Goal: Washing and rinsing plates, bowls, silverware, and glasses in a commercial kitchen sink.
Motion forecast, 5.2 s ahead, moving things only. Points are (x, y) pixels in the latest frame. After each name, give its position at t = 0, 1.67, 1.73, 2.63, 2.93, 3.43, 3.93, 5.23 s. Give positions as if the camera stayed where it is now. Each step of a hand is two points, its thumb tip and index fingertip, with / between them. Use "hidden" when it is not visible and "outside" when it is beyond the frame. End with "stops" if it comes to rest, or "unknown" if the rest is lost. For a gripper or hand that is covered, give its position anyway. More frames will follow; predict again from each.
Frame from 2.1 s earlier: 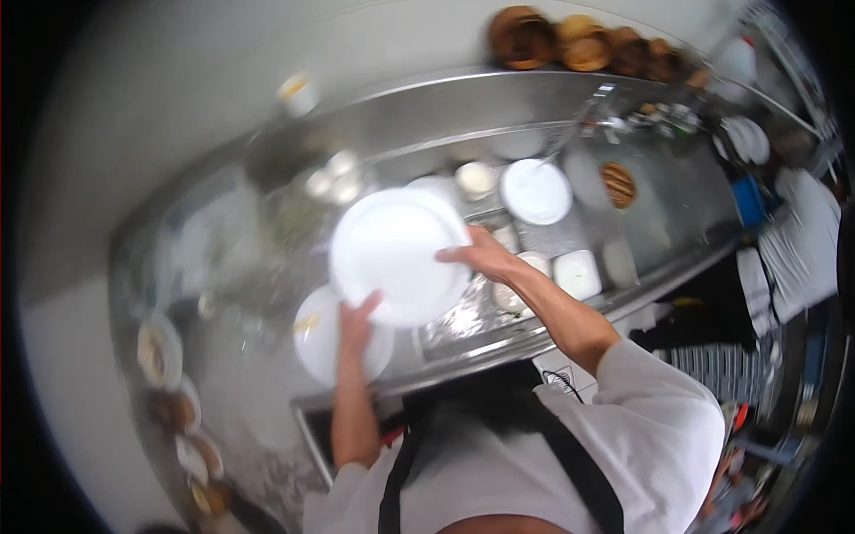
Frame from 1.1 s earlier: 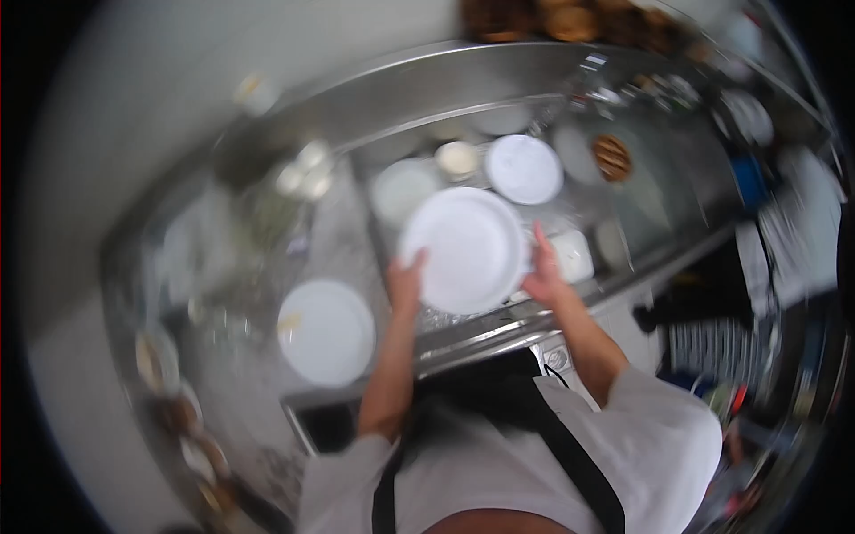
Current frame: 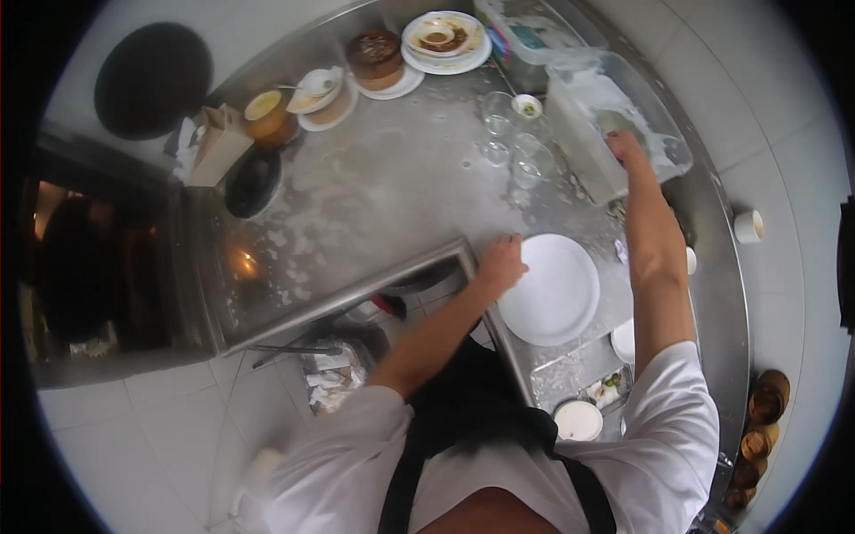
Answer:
large white plate: (548, 288) (681, 307) (671, 312) (594, 382) (647, 400) stops
large white plate: hidden (545, 292) (545, 292) (545, 292) (545, 292) (534, 285) (588, 292) (654, 308)
soapy blue-green sponge: (616, 138) hidden (700, 395) (618, 410) (600, 412) (537, 280) hidden (714, 351)
left hand: (514, 264)/(506, 247) (686, 290)/(686, 266) (682, 290)/(680, 266) (602, 358)/(598, 351) (552, 291)/(566, 260) (489, 259)/(475, 250) (563, 260)/(562, 256) (659, 267)/(655, 261)
right hand: (592, 121)/(599, 104) (700, 374)/(704, 364) (707, 374)/(710, 362) (623, 424)/(611, 407) (620, 407)/(611, 403) (534, 280)/(534, 267) (620, 294)/(616, 279) (701, 342)/(717, 347)

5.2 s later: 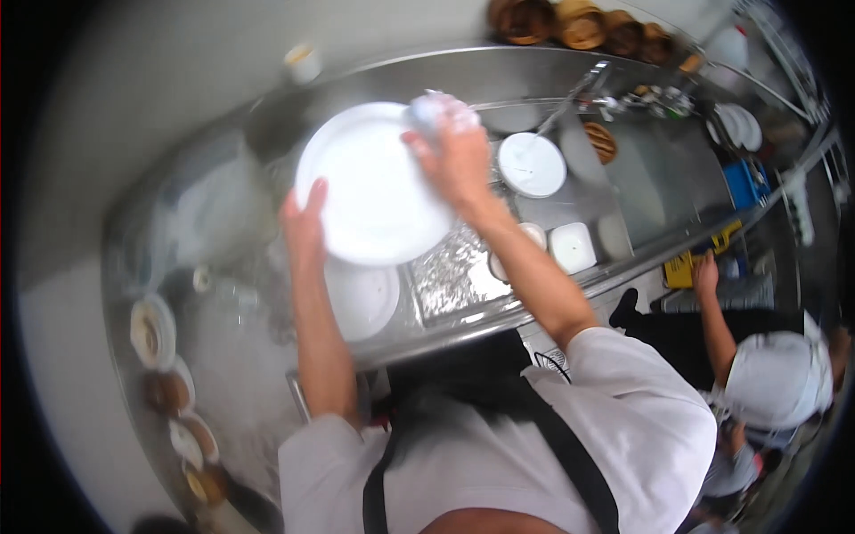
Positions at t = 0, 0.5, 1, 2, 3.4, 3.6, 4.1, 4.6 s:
large white plate: (377, 183) (476, 224) (529, 166) (529, 166) (529, 166) (529, 166) hidden hidden
large white plate: (358, 296) (358, 296) (342, 301) (373, 235) (446, 235) (486, 235) (535, 158) (535, 158)
soapy blue-green sponge: (433, 115) (450, 185) (460, 226) (419, 195) hidden (550, 245) (476, 237) (231, 197)
left hand: (320, 183)/(322, 179) (439, 228)/(437, 226) (322, 329)/(302, 331) (328, 249)/(331, 245) (409, 224)/(410, 222) (462, 221)/(455, 221) (346, 281)/(324, 273) (255, 284)/(268, 270)
right hand: (412, 137)/(430, 109) (523, 213)/(496, 220) (449, 204)/(450, 210) (409, 206)/(415, 198) (497, 191)/(478, 188) (544, 220)/(523, 220) (468, 233)/(465, 232) (244, 191)/(238, 180)

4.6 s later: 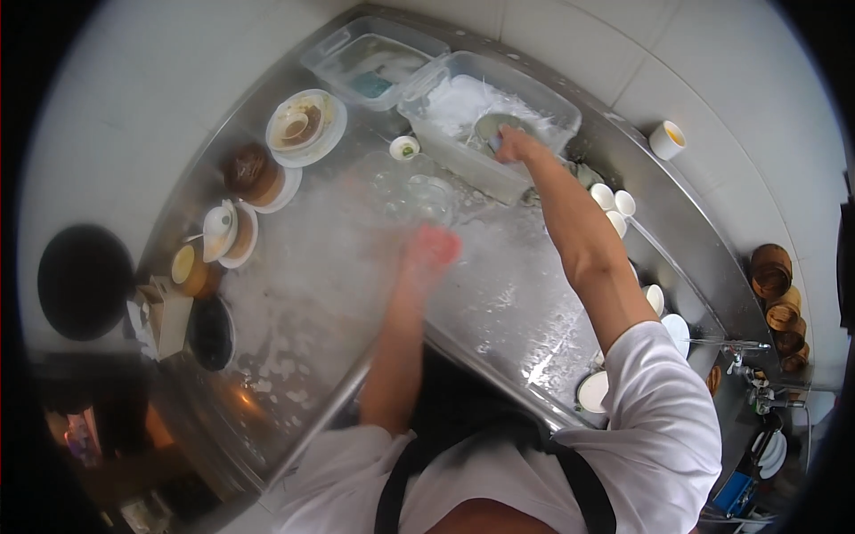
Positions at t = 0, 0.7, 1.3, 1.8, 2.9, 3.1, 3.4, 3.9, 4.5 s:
soapy blue-green sponge: (497, 140) (476, 219) (511, 218) hidden (388, 62) (377, 67) (360, 120) (336, 220) hidden
clear drinking glass: (438, 207) (450, 222) (478, 235) (489, 222) stops
clear drinking glass: hidden (382, 211) (382, 211) (407, 214) (449, 240) stops
clear drinking glass: hidden (377, 178) (377, 178) (377, 178) (377, 178) (377, 178) (383, 188) (341, 241) (442, 240)
long metal spoon: hidden hidden hidden hidden (398, 141) (363, 140) stops
left hand: (442, 218)/(461, 220) (440, 214)/(453, 211) (471, 238)/(466, 222) (375, 210)/(399, 201) (435, 244)/(434, 228) (392, 207)/(416, 208) (365, 173)/(389, 170) (347, 230)/(351, 221) (395, 214)/(402, 207)
right hand: (514, 151)/(514, 135) (463, 221)/(473, 206) (492, 214)/(498, 211) (398, 229)/(397, 224) (359, 79)/(375, 65) (363, 83)/(374, 71) (374, 190)/(379, 184) (336, 210)/(335, 192) (399, 189)/(410, 178)

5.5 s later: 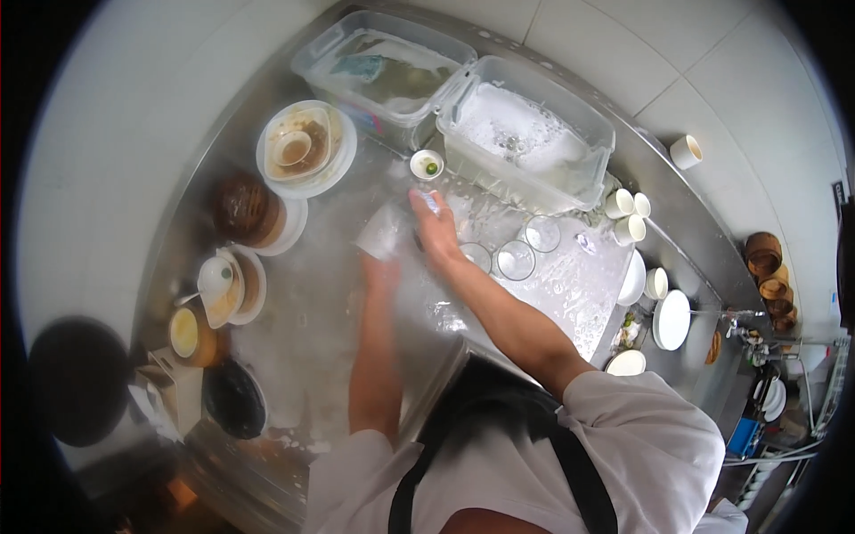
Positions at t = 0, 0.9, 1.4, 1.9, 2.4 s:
soapy blue-green sponge: (427, 202) (436, 56) hidden hidden hidden
clear drinking glass: (383, 234) (488, 242) (501, 251) (662, 341) (710, 394)
curved faucet spout: (741, 315) (741, 315) (741, 315) (752, 307) (754, 331)
left hand: (397, 229)/(392, 215) (472, 249)/(498, 228) (492, 261)/(496, 256) (667, 334)/(669, 327) (707, 401)/(709, 395)
right hand: (419, 178)/(419, 181) (523, 253)/(509, 236) (694, 304)/(689, 305) (762, 305)/(758, 300) (699, 402)/(696, 404)

